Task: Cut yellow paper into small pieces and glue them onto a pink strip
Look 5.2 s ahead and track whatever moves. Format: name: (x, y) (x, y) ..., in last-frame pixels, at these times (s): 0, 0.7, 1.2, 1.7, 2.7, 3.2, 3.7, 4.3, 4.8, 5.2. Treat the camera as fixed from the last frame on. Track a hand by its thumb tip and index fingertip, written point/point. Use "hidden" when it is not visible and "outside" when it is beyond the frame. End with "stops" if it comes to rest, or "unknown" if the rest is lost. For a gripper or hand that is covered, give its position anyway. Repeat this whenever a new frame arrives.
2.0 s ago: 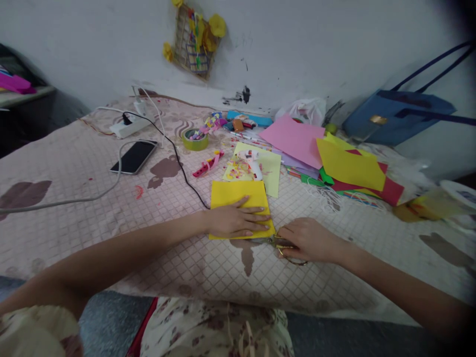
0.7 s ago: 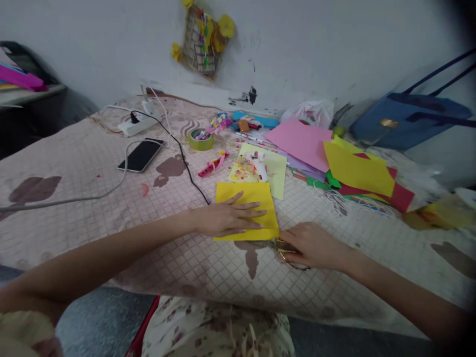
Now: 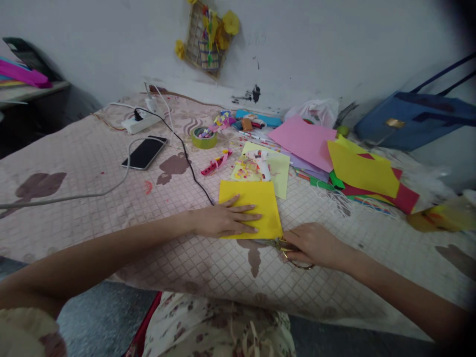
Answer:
gold-handled scissors: (278, 245) (275, 244) (272, 244) (267, 244) (260, 244) (262, 242) (268, 250) (269, 249) (269, 248) (257, 249)
right hand: (284, 255)/(288, 247) (280, 254)/(284, 246) (277, 255)/(281, 245) (271, 255)/(278, 245) (265, 254)/(269, 242) (265, 251)/(269, 241) (272, 264)/(277, 251) (273, 262)/(279, 253) (273, 263)/(280, 253) (261, 261)/(266, 249)

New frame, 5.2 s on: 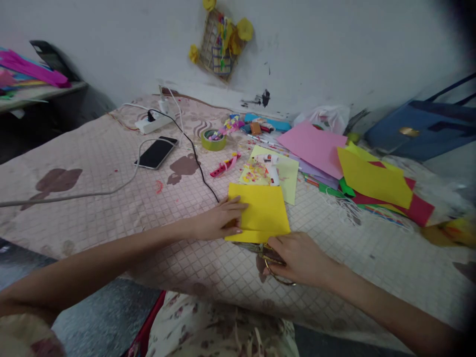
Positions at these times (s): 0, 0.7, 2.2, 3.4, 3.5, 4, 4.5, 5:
gold-handled scissors: (265, 254) (261, 251) (265, 251) (259, 249) (259, 249) (257, 249) (256, 249) (301, 206)
left hand: (242, 234)/(241, 229) (231, 230)/(228, 229) (230, 230)/(229, 228) (231, 230)/(228, 229) (230, 230)/(229, 229) (231, 230)/(229, 229) (231, 230)/(228, 229) (232, 228)/(233, 227)
right hand: (269, 266)/(274, 254) (265, 263)/(270, 253) (267, 263)/(273, 253) (262, 262)/(267, 249) (261, 262)/(267, 249) (260, 260)/(264, 247) (259, 261)/(264, 248) (294, 217)/(302, 220)

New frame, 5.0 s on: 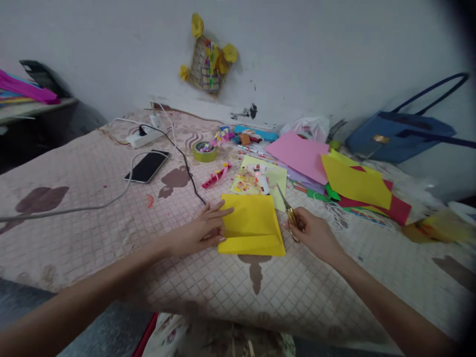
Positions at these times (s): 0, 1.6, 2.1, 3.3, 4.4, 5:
gold-handled scissors: (290, 213) (310, 182) (284, 198) (297, 195) (283, 198) (269, 207)
yellow paper sheet: (251, 219) (294, 173) stops
yellow paper strip: (249, 245) (266, 207) (272, 215) (271, 215) (257, 245) (258, 238)
left hand: (224, 239)/(225, 238) (259, 211)/(250, 207) (265, 231)/(266, 227) (262, 239)/(270, 233) (262, 220)/(254, 223) (254, 207)/(248, 212)
right hand: (285, 224)/(293, 227) (300, 188)/(303, 197) (275, 204)/(275, 209) (281, 203)/(286, 204) (272, 203)/(273, 208) (259, 216)/(262, 219)

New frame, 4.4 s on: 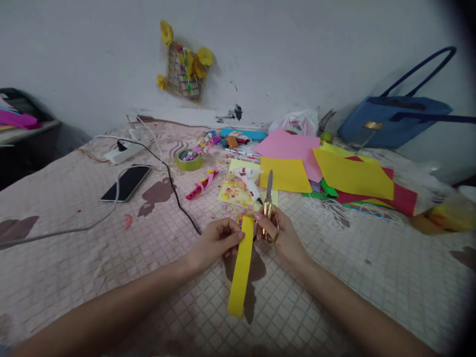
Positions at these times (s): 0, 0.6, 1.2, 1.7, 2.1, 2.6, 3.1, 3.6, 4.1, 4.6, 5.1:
gold-handled scissors: (268, 206) (254, 217) (245, 232) (247, 230) (263, 219) (274, 209) (253, 224) (268, 210) (268, 210) (273, 208) (265, 213)
yellow paper strip: (242, 266) (244, 256) (235, 237) (236, 236) (232, 216) (250, 224) (227, 211) (239, 222) (248, 246) (243, 244) (241, 253)
left hand: (247, 234)/(240, 238) (237, 219)/(233, 225) (225, 206)/(222, 213) (225, 207)/(223, 214) (229, 228)/(234, 227) (244, 235)/(245, 234) (227, 208)/(223, 217) (242, 230)/(235, 235) (249, 240)/(244, 243) (246, 233)/(238, 237) (246, 234)/(238, 235)
right hand: (256, 214)/(259, 218) (243, 229)/(248, 231) (241, 237)/(248, 251) (242, 233)/(250, 247) (256, 221)/(252, 234) (254, 222)/(260, 221) (251, 227)/(250, 246) (253, 219)/(256, 225) (251, 223)/(258, 222) (256, 217)/(261, 221) (249, 227)/(255, 226)

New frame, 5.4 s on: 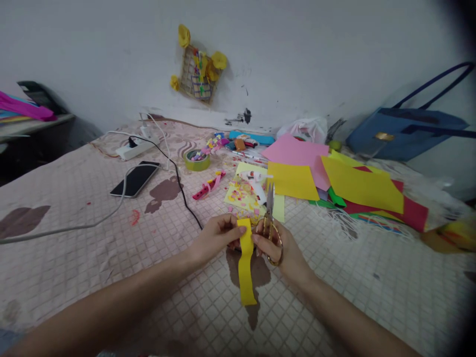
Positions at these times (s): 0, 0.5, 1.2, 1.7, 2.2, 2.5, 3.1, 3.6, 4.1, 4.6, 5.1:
gold-handled scissors: (269, 221) (281, 216) (277, 216) (258, 238) (251, 242) stops
yellow paper strip: (246, 260) (245, 235) (254, 230) (232, 207) (229, 206) (230, 207) (230, 207) (229, 207) (230, 206) (231, 208) (232, 210)
left hand: (249, 229)/(241, 233) (240, 224)/(240, 223) (255, 241)/(250, 243) (229, 203)/(226, 208) (227, 200)/(223, 206) (228, 201)/(223, 207) (227, 201)/(223, 207) (227, 201)/(223, 206) (228, 200)/(223, 206) (230, 204)/(224, 208) (232, 205)/(227, 210)
right hand: (252, 236)/(259, 236) (267, 222)/(268, 230) (259, 229)/(265, 227) (254, 239)/(253, 258) (248, 244)/(249, 263) stops

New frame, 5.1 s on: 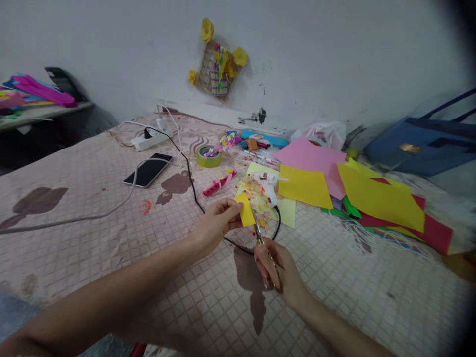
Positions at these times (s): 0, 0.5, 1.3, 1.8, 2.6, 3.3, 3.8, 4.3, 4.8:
gold-handled scissors: (260, 243) (259, 242) (290, 220) (303, 216) (299, 219) (300, 219) (301, 219) (296, 219) (287, 221)
yellow paper strip: (245, 210) (245, 211) (263, 246) (274, 241) (275, 234) (273, 231) (271, 231) (269, 228) (265, 229)
left hand: (245, 205)/(239, 209) (245, 205)/(239, 209) (269, 249)/(256, 250) (261, 256)/(273, 246) (268, 260)/(270, 260) (268, 253)/(259, 249) (268, 252)/(257, 242) (267, 246)/(258, 242) (265, 245)/(257, 241)
right hand: (256, 244)/(260, 264) (253, 246)/(258, 265) (270, 229)/(276, 231) (282, 223)/(289, 224) (279, 225)/(285, 227) (279, 224)/(285, 226) (279, 225)/(285, 224) (278, 225)/(280, 228) (267, 233)/(274, 232)

